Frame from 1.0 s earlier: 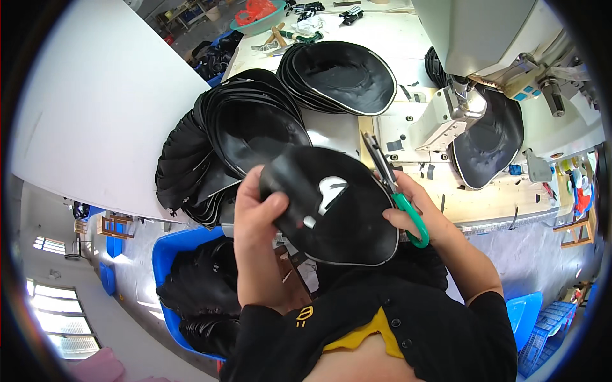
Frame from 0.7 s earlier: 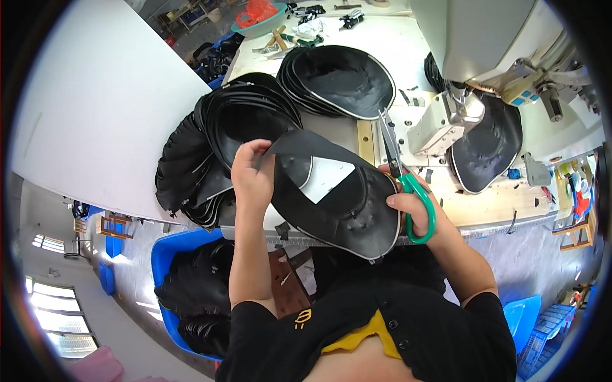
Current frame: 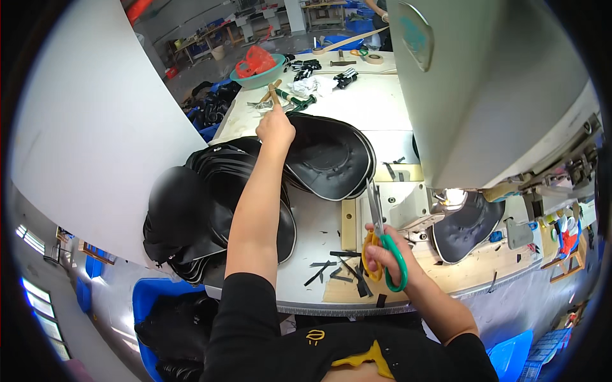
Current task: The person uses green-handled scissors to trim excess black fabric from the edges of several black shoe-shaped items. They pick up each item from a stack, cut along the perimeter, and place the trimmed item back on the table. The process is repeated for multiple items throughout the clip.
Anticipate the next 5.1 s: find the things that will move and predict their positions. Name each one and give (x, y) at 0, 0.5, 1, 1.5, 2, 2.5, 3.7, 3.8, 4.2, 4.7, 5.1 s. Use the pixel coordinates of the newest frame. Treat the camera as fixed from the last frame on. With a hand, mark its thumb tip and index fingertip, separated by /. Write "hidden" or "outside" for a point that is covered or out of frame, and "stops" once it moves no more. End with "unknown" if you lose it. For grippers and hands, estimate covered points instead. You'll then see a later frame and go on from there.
green and yellow handled scissors: (380, 236) (384, 262) (376, 279) (383, 284) (384, 283) (417, 275) (494, 204) (502, 221) (441, 302) (371, 324) (377, 311)
black leather shoe upper: (323, 156) (328, 157) (328, 157) (327, 158) (331, 154) (370, 277) (465, 208) (467, 213) (467, 222) stops
left hand: (284, 124)/(279, 114) (254, 130)/(248, 113) (216, 180)/(216, 174) (348, 197)/(346, 186) (292, 165)/(295, 160) (341, 322)/(353, 320) (446, 260)/(454, 251) (442, 270)/(453, 259) (428, 309)/(437, 289) (283, 277)/(283, 280) (231, 185)/(219, 178)
right hand: (369, 248)/(368, 227) (375, 279)/(371, 257) (365, 296)/(365, 273) (374, 301)/(370, 281) (375, 304)/(370, 281) (399, 289)/(403, 256) (489, 204)/(504, 192) (491, 216)/(509, 205) (425, 317)/(427, 296) (369, 342)/(353, 322) (372, 333)/(362, 307)

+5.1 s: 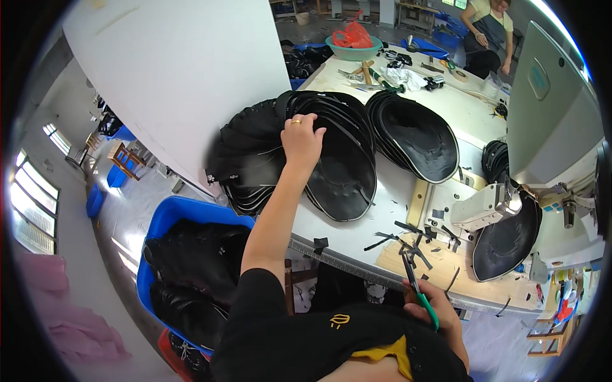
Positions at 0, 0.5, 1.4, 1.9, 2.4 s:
green and yellow handled scissors: (417, 290) (412, 284) (393, 264) (419, 240) (430, 220)
black leather shoe upper: (337, 170) (336, 165) (354, 205) (369, 246) (375, 258)
left hand: (324, 130)/(316, 120) (321, 126)/(321, 114) (347, 152)/(341, 134) (395, 203)/(393, 212) (384, 206)/(384, 199)
right hand: (406, 310)/(405, 283) (400, 304)/(401, 277) (379, 273)/(397, 242) (393, 251)/(425, 212) (416, 240)/(419, 210)

